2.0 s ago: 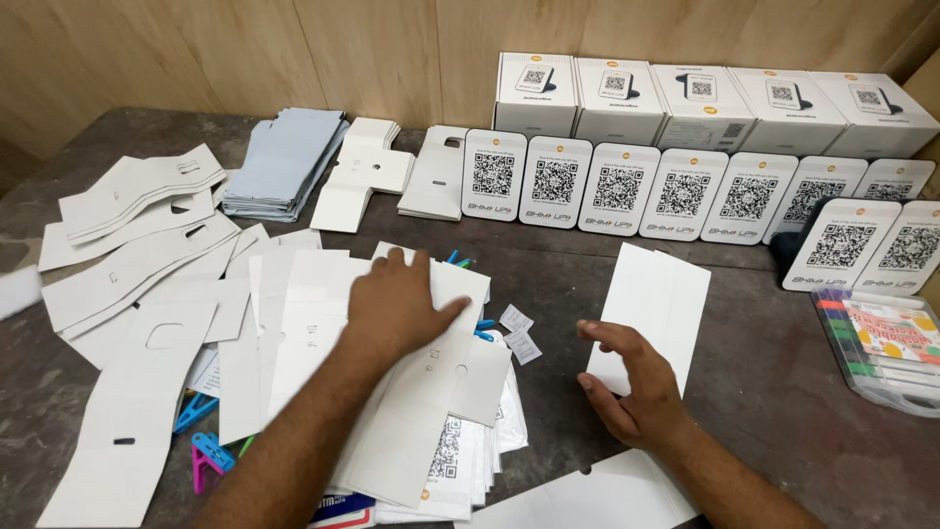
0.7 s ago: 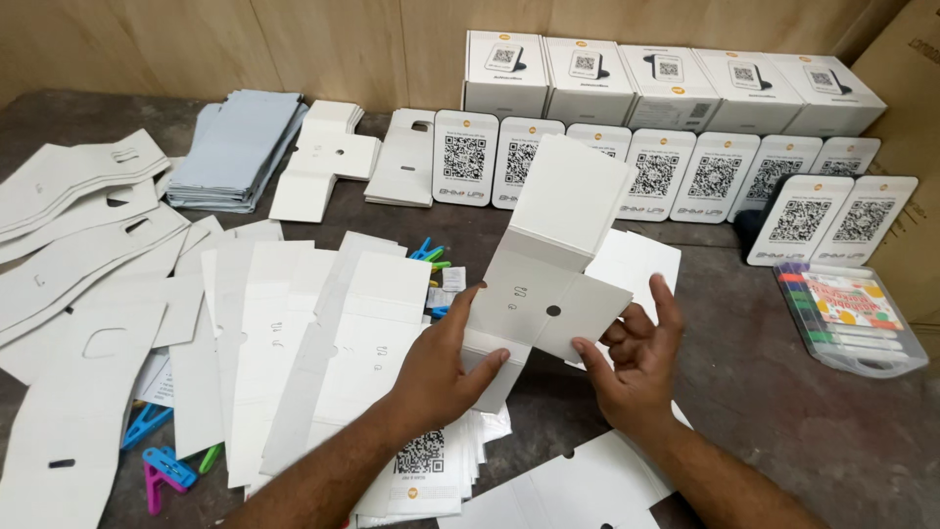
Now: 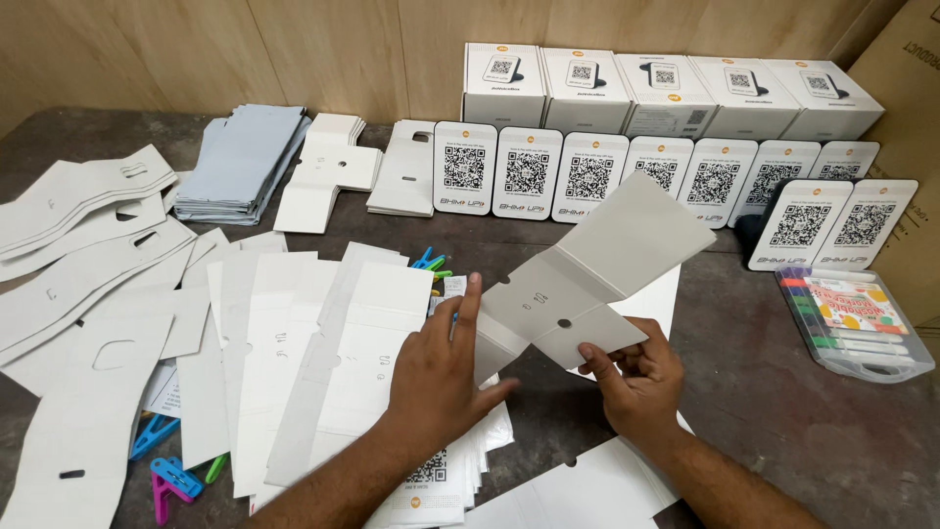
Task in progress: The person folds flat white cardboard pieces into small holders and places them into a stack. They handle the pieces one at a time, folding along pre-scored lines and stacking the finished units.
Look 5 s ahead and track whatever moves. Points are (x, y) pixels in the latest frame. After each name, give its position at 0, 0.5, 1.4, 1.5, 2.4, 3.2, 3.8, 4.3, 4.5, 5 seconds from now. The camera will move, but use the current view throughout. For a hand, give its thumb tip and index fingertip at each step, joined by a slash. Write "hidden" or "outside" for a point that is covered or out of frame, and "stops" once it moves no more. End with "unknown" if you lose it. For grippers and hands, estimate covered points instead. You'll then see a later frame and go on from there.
white T-shaped cardboard piece: (555, 301) (560, 293) (307, 62) (309, 99) (331, 145) (331, 148) (329, 169) stops
white T-shaped cardboard piece: (374, 364) (374, 364) (374, 364) (374, 364) (374, 364) (374, 364) (404, 374) (451, 388) (485, 394) (513, 373)
white T-shaped cardboard piece: hidden hidden hidden hidden hidden hidden hidden (409, 391) (434, 398) (451, 388)
left hand: (512, 387)/(471, 279) (510, 375)/(470, 280) (331, 147)/(239, 94) (330, 169)/(252, 132) (333, 201)/(288, 170) (338, 197)/(277, 149) (416, 339)/(360, 313) (443, 331)/(416, 309) (465, 342)/(455, 309) (464, 345)/(448, 307)
right hand: (587, 350)/(603, 327) (597, 354)/(608, 325) (583, 347)/(568, 314) (580, 341)/(565, 309) (579, 339)/(559, 315) (563, 348)/(550, 319) (553, 386)/(545, 348) (518, 441)/(521, 350) (535, 397)/(564, 317) (549, 359)/(565, 313)

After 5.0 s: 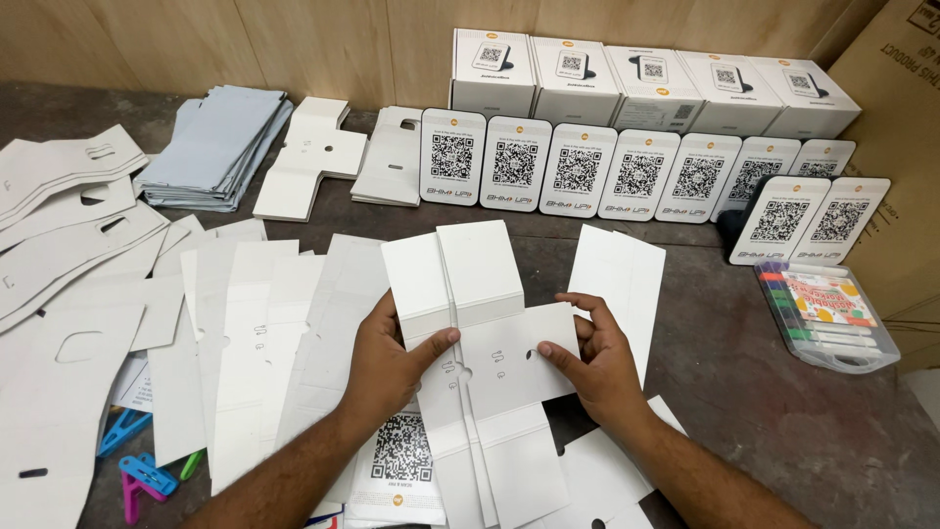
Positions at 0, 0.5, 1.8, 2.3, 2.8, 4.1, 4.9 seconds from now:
white T-shaped cardboard piece: (504, 360) (524, 324) (549, 324) (544, 327) (540, 279) (314, 135) (319, 146)
white T-shaped cardboard piece: (442, 375) (473, 412) (463, 442) stops
left hand: (454, 332)/(438, 294) (483, 375)/(461, 299) (490, 396)/(460, 296) (480, 388)/(459, 296) (487, 367)/(442, 280) (321, 189)/(260, 167) (312, 167)/(260, 148)
right hand: (540, 345)/(555, 300) (565, 331)/(581, 325) (590, 369)/(600, 346) (569, 375)/(575, 353) (601, 367)/(583, 325) (578, 340)/(551, 307) (529, 405)/(514, 326)

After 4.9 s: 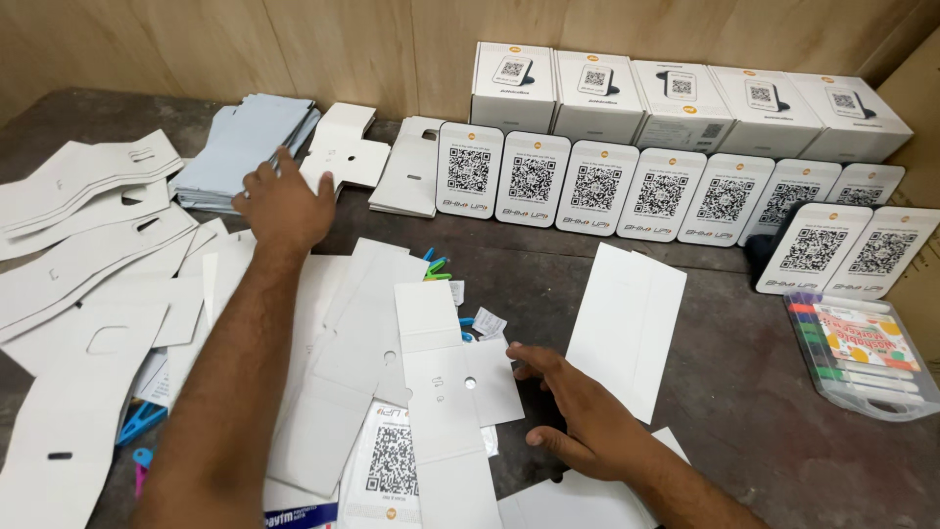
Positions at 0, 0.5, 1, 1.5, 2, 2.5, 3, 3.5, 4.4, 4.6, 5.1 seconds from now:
white T-shaped cardboard piece: (446, 388) (466, 398) (485, 380) (467, 387) (386, 348) (413, 357) (387, 321) (465, 396) (532, 339) stops
white T-shaped cardboard piece: (357, 356) (371, 392) (397, 401) (452, 394) (494, 352) (501, 360) (597, 295) (473, 386) (529, 335) stops
left hand: (329, 177)/(280, 157) (426, 362)/(390, 312) (409, 334)/(408, 322) (433, 343)/(420, 285) (341, 323)/(330, 265) (384, 316)/(384, 292) (333, 308)/(338, 300) (440, 362)/(453, 321) (470, 396)/(451, 302) (465, 405)/(443, 305) (459, 399)/(435, 309)
right hand: (525, 435)/(517, 349) (508, 460)/(509, 360) (521, 441)/(538, 326) (506, 447)/(532, 346) (507, 435)/(522, 329) (537, 401)/(540, 348) (649, 322)/(625, 327) (547, 390)/(550, 355) (580, 386)/(599, 366) (568, 397)/(594, 374) (575, 391)/(594, 363)

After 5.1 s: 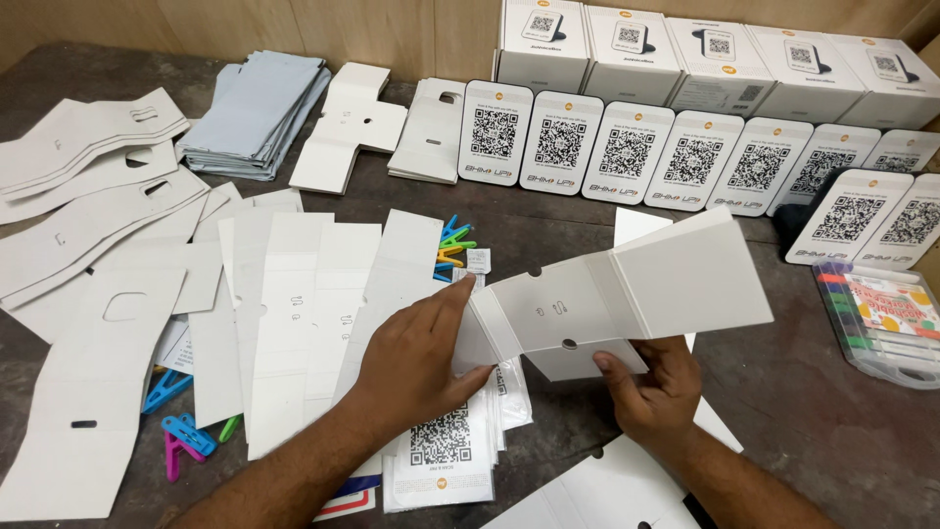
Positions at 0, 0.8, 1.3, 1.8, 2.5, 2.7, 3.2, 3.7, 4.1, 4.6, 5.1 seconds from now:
white T-shaped cardboard piece: (561, 313) (341, 36) (356, 111) (356, 111) (359, 110) (358, 112) (359, 113) (357, 105) (355, 104) (353, 133) (353, 133)
white T-shaped cardboard piece: (561, 310) (340, 32) (356, 110) (356, 109) (359, 108) (358, 110) (359, 112) (357, 104) (355, 102) (353, 131) (353, 131)
white T-shaped cardboard piece: (391, 294) (391, 294) (391, 294) (391, 294) (391, 294) (391, 294) (391, 294) (391, 294) (391, 294) (391, 294) (427, 321)
left hand: (486, 369)/(465, 277) (360, 123)/(278, 79) (371, 170)/(297, 140) (357, 162)/(299, 127) (363, 162)/(313, 145) (361, 174)/(315, 148) (363, 170)/(319, 146) (361, 165)/(305, 158) (360, 166)/(304, 155) (376, 212)/(321, 159) (432, 318)/(402, 238)
right hand: (606, 361)/(624, 333) (605, 341)/(601, 300) (600, 341)/(590, 302) (597, 346)/(589, 303) (599, 347)/(590, 304) (598, 346)/(589, 304) (595, 345)/(585, 307) (588, 346)/(583, 308) (588, 346)/(583, 310) (580, 370)/(578, 329) (541, 421)/(535, 363)

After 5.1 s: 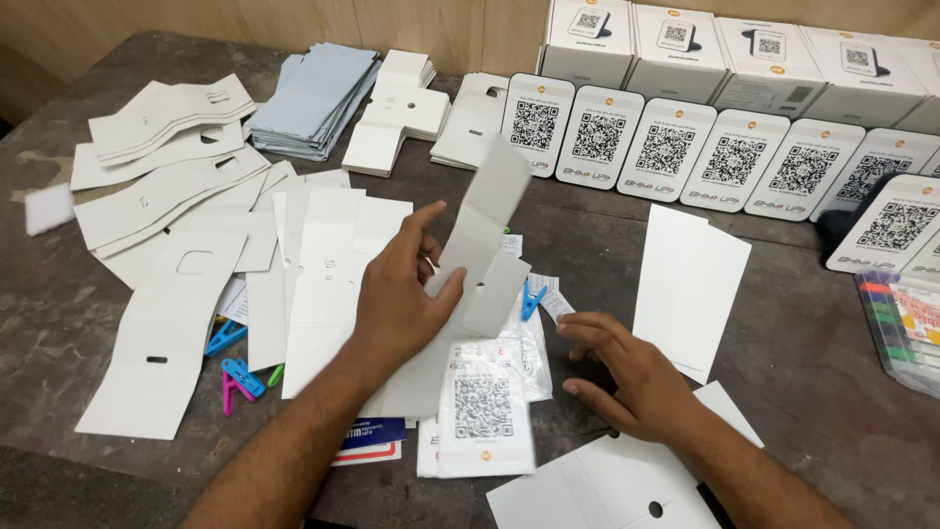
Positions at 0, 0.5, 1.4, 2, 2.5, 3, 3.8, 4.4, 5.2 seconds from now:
white T-shaped cardboard piece: (463, 282) (587, 303) (616, 280) (607, 317) (594, 322) (607, 290) (516, 295) (534, 304) (541, 347)
white T-shaped cardboard piece: (367, 264) (367, 264) (435, 306) (456, 310) (459, 302) (452, 285) (502, 298) (529, 303) (541, 353)
left hand: (468, 279)/(444, 204) (528, 403)/(567, 342) (427, 287)/(393, 226) (470, 320)/(429, 232) (460, 296)/(420, 224) (429, 249)/(403, 211) (479, 312)/(491, 291) (479, 292)/(483, 289) (516, 342)/(513, 326)
right hand: (566, 385)/(563, 330) (672, 352)/(629, 264) (644, 321)/(633, 271) (633, 326)/(640, 315) (614, 366)/(596, 322) (636, 320)/(645, 316) (582, 354)/(619, 283) (609, 344)/(620, 346) (594, 362)/(608, 327)

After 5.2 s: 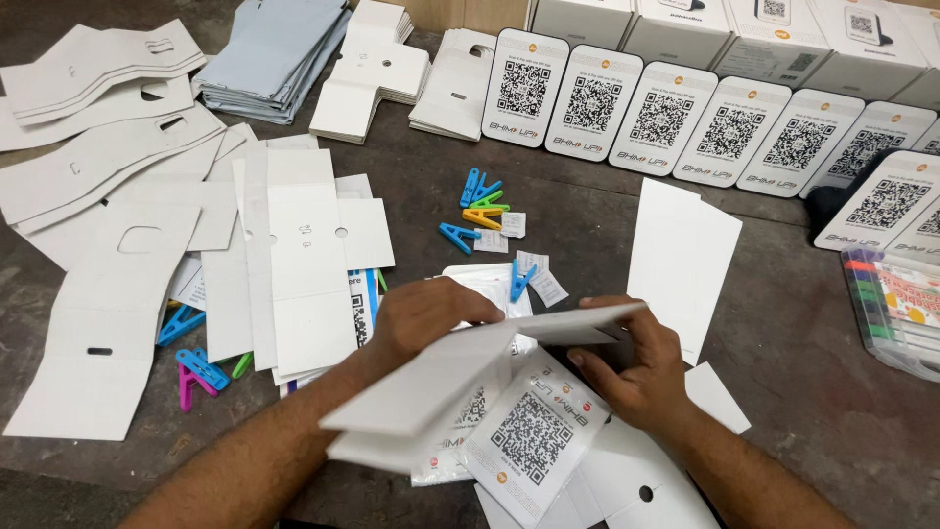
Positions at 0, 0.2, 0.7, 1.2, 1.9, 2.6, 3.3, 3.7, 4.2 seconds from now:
white T-shaped cardboard piece: (521, 335) (534, 367) (637, 325) (646, 236) outside (371, 49) stops
white T-shaped cardboard piece: (521, 342) (534, 373) (637, 337) (646, 239) outside (371, 50) stops
left hand: (497, 333)/(494, 316) (512, 359)/(519, 338) (529, 351)/(537, 321) (577, 398)/(535, 261) outside (372, 105)/(313, 68) (378, 112)/(322, 83) (373, 113)/(316, 97) (378, 123)/(310, 79)
right hand: (577, 352)/(593, 315) (576, 367)/(596, 315) (606, 324)/(607, 306) (592, 323)/(598, 305) (583, 351)/(588, 269) (562, 362)/(562, 280) (569, 366)/(557, 290) (569, 370)/(557, 294) (565, 372)/(551, 294)

